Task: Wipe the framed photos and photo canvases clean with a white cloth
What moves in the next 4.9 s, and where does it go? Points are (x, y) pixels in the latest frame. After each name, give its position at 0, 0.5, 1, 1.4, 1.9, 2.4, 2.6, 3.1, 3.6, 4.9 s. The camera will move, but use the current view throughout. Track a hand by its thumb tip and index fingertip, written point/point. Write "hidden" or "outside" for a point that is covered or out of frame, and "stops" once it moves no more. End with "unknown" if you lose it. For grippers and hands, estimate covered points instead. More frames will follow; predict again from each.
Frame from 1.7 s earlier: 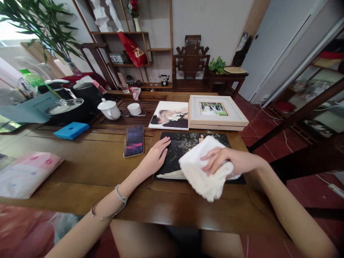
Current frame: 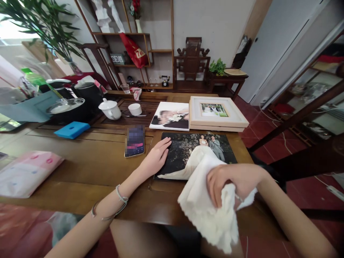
white cloth: (212, 201) (216, 148) (211, 147) (195, 180) (199, 154) (200, 150) (189, 171) (190, 175) (178, 135) (202, 156)
right hand: (243, 220)/(222, 205) (216, 158)/(213, 148) (205, 151)/(205, 141) (202, 197)/(196, 189) (196, 165)/(191, 157) (198, 164)/(185, 150) (201, 189)/(175, 176) (190, 188)/(175, 173) (173, 132)/(171, 128) (204, 169)/(191, 160)

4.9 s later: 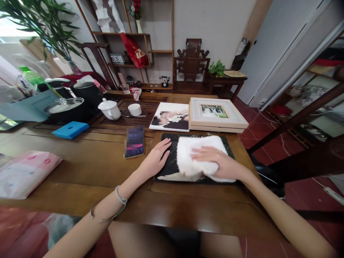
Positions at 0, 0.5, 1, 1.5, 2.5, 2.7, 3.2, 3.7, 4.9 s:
white cloth: (202, 157) (218, 147) (223, 152) (221, 171) (212, 178) (212, 152) (200, 174) (196, 165) (209, 145)
right hand: (204, 170)/(191, 160) (217, 157)/(209, 146) (226, 162)/(218, 159) (228, 188)/(221, 184) (225, 195)/(215, 190) (215, 164)/(209, 155) (208, 189)/(200, 184) (202, 179)/(193, 174) (206, 150)/(200, 138)

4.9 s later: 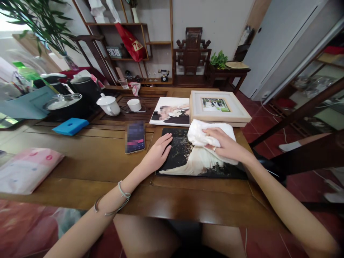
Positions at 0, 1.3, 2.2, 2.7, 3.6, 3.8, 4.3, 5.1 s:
white cloth: (211, 139) (197, 156) (215, 140) (186, 134) (210, 158) (201, 169) (224, 156) (223, 145)
right hand: (207, 145)/(201, 132) (196, 165)/(189, 158) (207, 140)/(204, 133) (179, 130)/(179, 128) (207, 167)/(200, 155) (200, 182)/(189, 170) (220, 165)/(215, 156) (218, 150)/(215, 140)

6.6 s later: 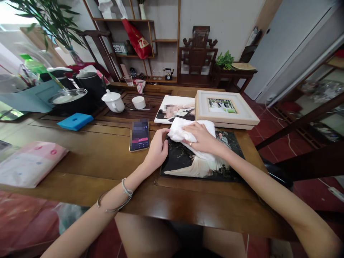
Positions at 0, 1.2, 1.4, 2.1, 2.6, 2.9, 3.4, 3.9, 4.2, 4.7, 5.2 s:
white cloth: (192, 137) (196, 196) (197, 198) outside (287, 215) (320, 191) (247, 159) (240, 155) (241, 155) (257, 151) (221, 147)
dark wedding photo canvas with white back and stand: (203, 155) (200, 175) (200, 178) (261, 115) (211, 168) (206, 174) (206, 162) (203, 158) stops
left hand: (168, 141)/(171, 131) (165, 155)/(159, 154) (164, 159)/(159, 156) (190, 165)/(189, 158) (166, 165)/(164, 159) (166, 161)/(165, 155) (174, 151)/(173, 149) (172, 149)/(163, 153) (173, 150)/(164, 153) (175, 149)/(168, 142) (181, 149)/(181, 138)
right hand: (184, 143)/(180, 135) (196, 209)/(184, 201) (193, 215)/(182, 211) (308, 153)/outside (276, 199)/(264, 184) outside/(326, 176) (264, 155)/(251, 150) (258, 149)/(247, 145) (258, 147)/(245, 144) (277, 146)/(266, 141) (223, 160)/(217, 151)

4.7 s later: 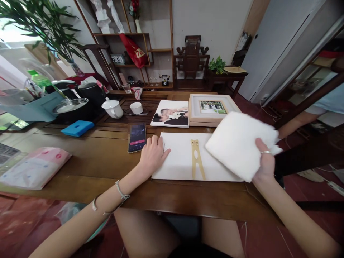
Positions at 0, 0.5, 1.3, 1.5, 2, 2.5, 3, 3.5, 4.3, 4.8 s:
white cloth: (241, 144) (211, 144) (215, 161) (222, 144) (215, 163) (216, 167) (216, 143) (222, 173) (215, 145) (218, 177)
left hand: (170, 148)/(163, 142) (175, 148)/(175, 138) stops
right hand: (255, 138)/(248, 135) (213, 155)/(207, 148) (211, 169)/(201, 162) (213, 145)/(211, 138) (222, 181)/(212, 170) (223, 185)/(212, 172) (209, 148)/(206, 138) (224, 191)/(212, 178) (212, 151)/(205, 141) (219, 189)/(209, 178)

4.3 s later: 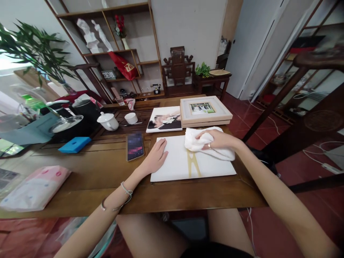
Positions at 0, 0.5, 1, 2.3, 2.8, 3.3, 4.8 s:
white cloth: (207, 142) (212, 169) (217, 162) (205, 152) (202, 136) (203, 142) (206, 140)
right hand: (205, 148)/(198, 140) (214, 179)/(204, 172) (207, 165)/(205, 159) (198, 161)/(190, 155) (203, 148)/(199, 139) (203, 151)/(199, 144) (199, 144)/(200, 139)

